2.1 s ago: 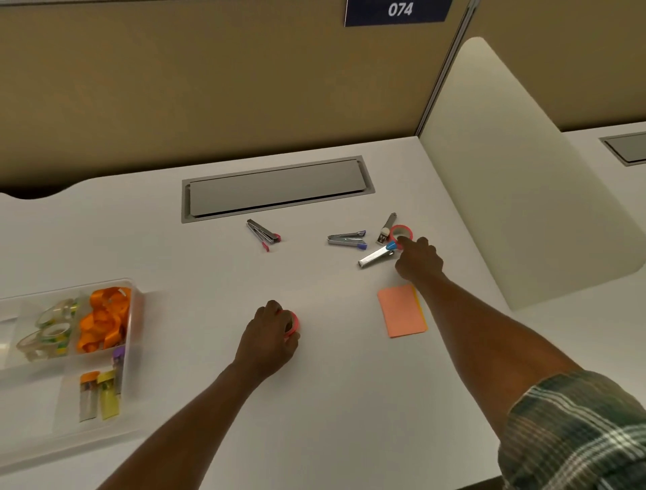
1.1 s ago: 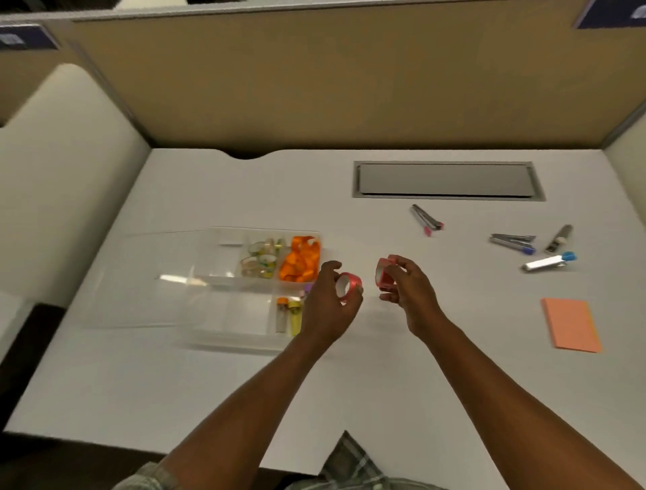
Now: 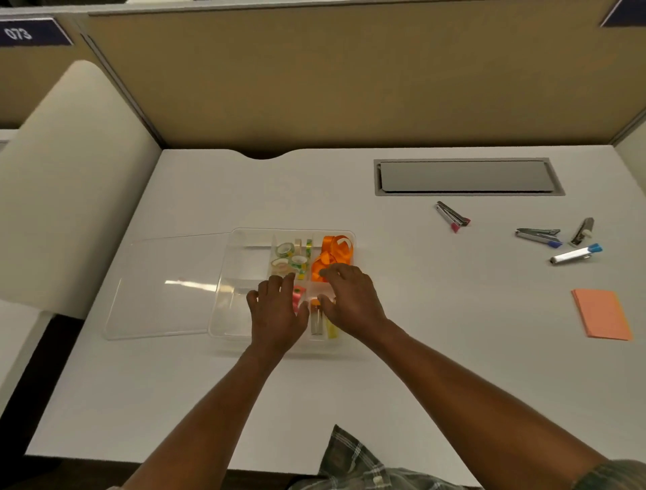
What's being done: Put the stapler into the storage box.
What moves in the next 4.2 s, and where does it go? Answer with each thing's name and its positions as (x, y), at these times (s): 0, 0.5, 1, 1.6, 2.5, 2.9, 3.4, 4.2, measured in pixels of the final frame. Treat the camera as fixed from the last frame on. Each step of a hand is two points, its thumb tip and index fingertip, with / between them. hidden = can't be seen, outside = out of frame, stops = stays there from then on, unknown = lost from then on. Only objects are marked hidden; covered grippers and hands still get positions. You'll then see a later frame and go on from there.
pink-tipped metal stapler: (451, 215) (451, 215) (451, 215) (454, 213) (451, 275) (393, 280) (261, 265) (250, 257)
light-blue-tipped metal stapler: (575, 255) (575, 255) (575, 255) (579, 256) (510, 282) (435, 275) (298, 259) (253, 253)
left hand: (305, 303)/(290, 280) (423, 303)/(413, 278) (502, 309)/(492, 285) (463, 242)/(468, 213) (464, 275)/(456, 271) (394, 263)/(410, 267) (261, 249)/(266, 252) (239, 219)/(258, 238)
right hand: (321, 297)/(323, 274) (437, 298)/(443, 276) (530, 303)/(537, 285) (557, 259)/(568, 256) (513, 286)/(515, 272) (439, 254)/(418, 262) (290, 239)/(283, 249) (252, 219)/(244, 238)

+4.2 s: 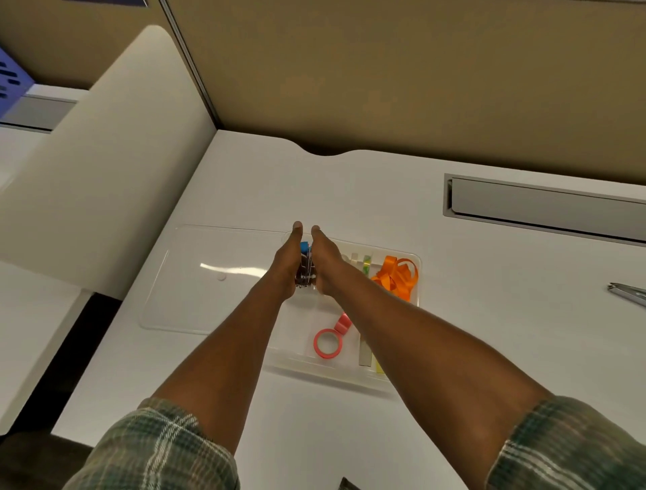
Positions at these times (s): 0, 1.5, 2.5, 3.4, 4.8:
purple-tipped metal stapler: (629, 293) (629, 293) (603, 340) (566, 325) (298, 255)
white-tipped metal stapler: outside outside outside outside (326, 257)
left hand: (300, 226)/(314, 248) (572, 356)/(549, 327) (615, 344)/(616, 311) (584, 334)/(575, 345) (305, 256)/(309, 265)
right hand: (313, 228)/(300, 247) (618, 331)/(623, 303) (628, 331)/(615, 337) outside (323, 257)/(320, 264)

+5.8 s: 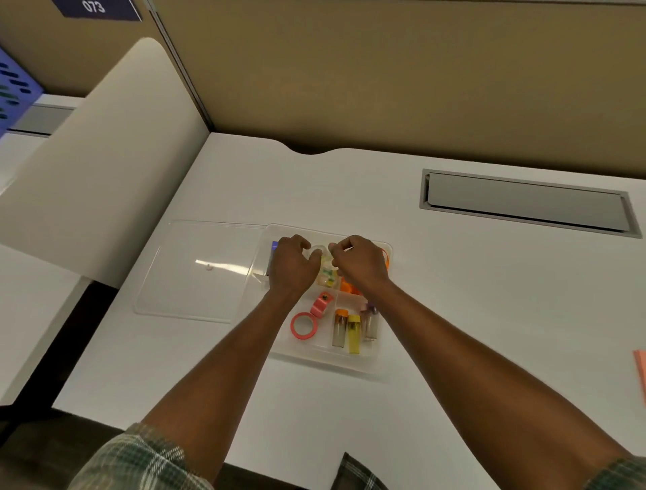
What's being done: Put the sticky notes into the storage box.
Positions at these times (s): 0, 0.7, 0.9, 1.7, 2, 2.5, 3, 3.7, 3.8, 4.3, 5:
orange sticky notes: (641, 371) (641, 371) (641, 371) (569, 354) (580, 359) (554, 339) (527, 351) (536, 341) (533, 341) (522, 336) (518, 337)
left hand: (319, 249)/(307, 246) (500, 320)/(483, 309) (523, 349)/(508, 320) (555, 367)/(529, 349) (557, 353)/(539, 356) (557, 338)/(549, 334) (518, 347)/(507, 336) (530, 340)/(509, 322) (528, 341)/(508, 320) (502, 342)/(507, 330) (501, 340)/(505, 328)
right hand: (330, 243)/(335, 253) (516, 309)/(515, 319) (573, 341)/(583, 340) (576, 375)/(592, 355) (614, 360)/(611, 361) (593, 350)/(577, 356) (554, 366)/(580, 361) (572, 344)/(558, 347) (573, 340)/(561, 336) (548, 352)/(544, 340) (535, 353)/(528, 341)

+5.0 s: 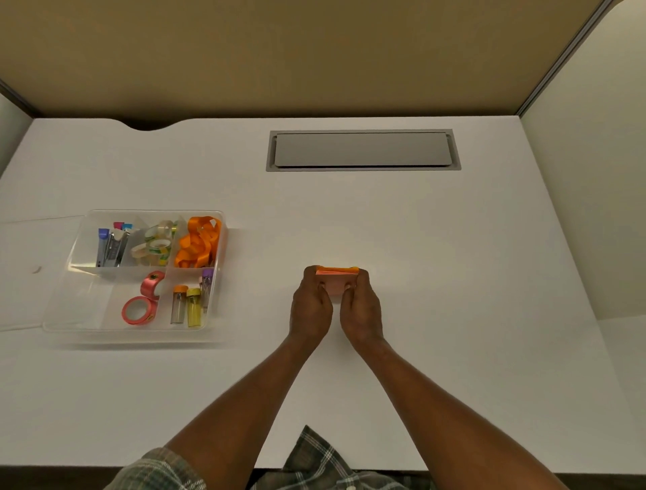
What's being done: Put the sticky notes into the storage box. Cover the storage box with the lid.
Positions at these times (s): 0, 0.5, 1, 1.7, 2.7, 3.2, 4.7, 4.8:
orange sticky notes: (337, 278) (333, 280) (252, 250) (76, 288) (253, 289) stops
clear compartment storage box: (141, 275) (141, 275) (141, 275) (137, 280) (144, 280) (191, 274) (261, 271) (261, 271)
clear plastic lid: (36, 273) (36, 273) (36, 273) (36, 273) (36, 273) (51, 272) (186, 91) (220, 122)
left hand: (318, 284)/(323, 272) (312, 284)/(318, 280) (220, 251)/(229, 244) (40, 296)/(52, 289) (55, 287)/(52, 283) (80, 295)/(86, 296) (127, 166)/(125, 176) (133, 174)/(131, 175)
right hand: (352, 289)/(347, 279) (353, 284)/(347, 282) (271, 254)/(271, 248) (187, 286)/(211, 254) (195, 282)/(214, 252) (245, 269)/(266, 246) (321, 231)/(338, 229) (332, 212)/(339, 217)

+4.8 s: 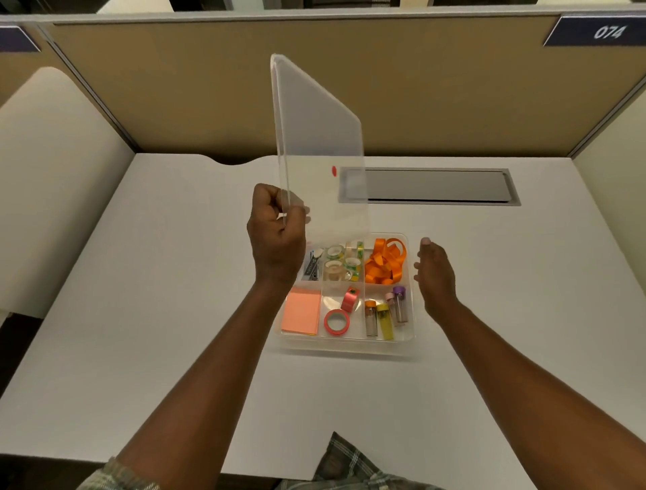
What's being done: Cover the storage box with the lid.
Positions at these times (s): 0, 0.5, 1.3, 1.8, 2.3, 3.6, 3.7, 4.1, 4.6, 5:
clear plastic lid: (321, 162) (352, 262) (344, 281) (346, 282) (348, 280) (377, 279) (377, 278) (370, 276) (352, 276) (349, 281)
left hand: (291, 205)/(289, 206) (288, 281)/(282, 261) (267, 308)/(273, 306) (276, 289)/(276, 284) (273, 257)/(280, 264) (304, 257)/(304, 253) (304, 256)/(303, 254) (293, 248)/(295, 241) (282, 257)/(279, 247) (287, 261)/(282, 248)
right hand: (424, 241)/(422, 245) (427, 289)/(426, 291) (414, 311)/(413, 304) (416, 303)/(412, 300) (415, 278)/(420, 274) (445, 284)/(436, 281) (445, 284)/(436, 280) (438, 279)/(428, 275) (418, 263)/(419, 262) (420, 274)/(418, 269)

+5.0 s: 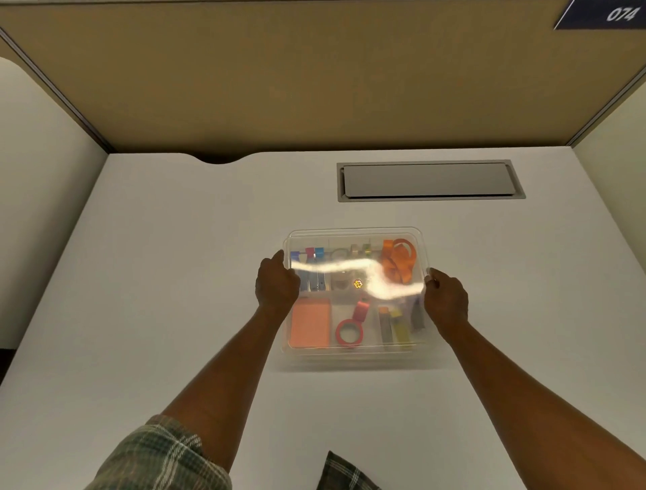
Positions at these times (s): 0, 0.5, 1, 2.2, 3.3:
clear compartment storage box: (354, 300) (354, 300) (354, 300) (354, 300) (296, 289)
clear plastic lid: (356, 287) (360, 282) (353, 291) (353, 293) (294, 283)
left hand: (290, 271)/(284, 256) (288, 266)/(284, 271) (279, 283)/(282, 283) (289, 234)/(284, 243) (316, 319)/(282, 286)
right hand: (433, 278)/(429, 271) (433, 273)/(425, 269) (425, 284)/(418, 276) (416, 232)/(411, 254) (325, 309)/(355, 277)

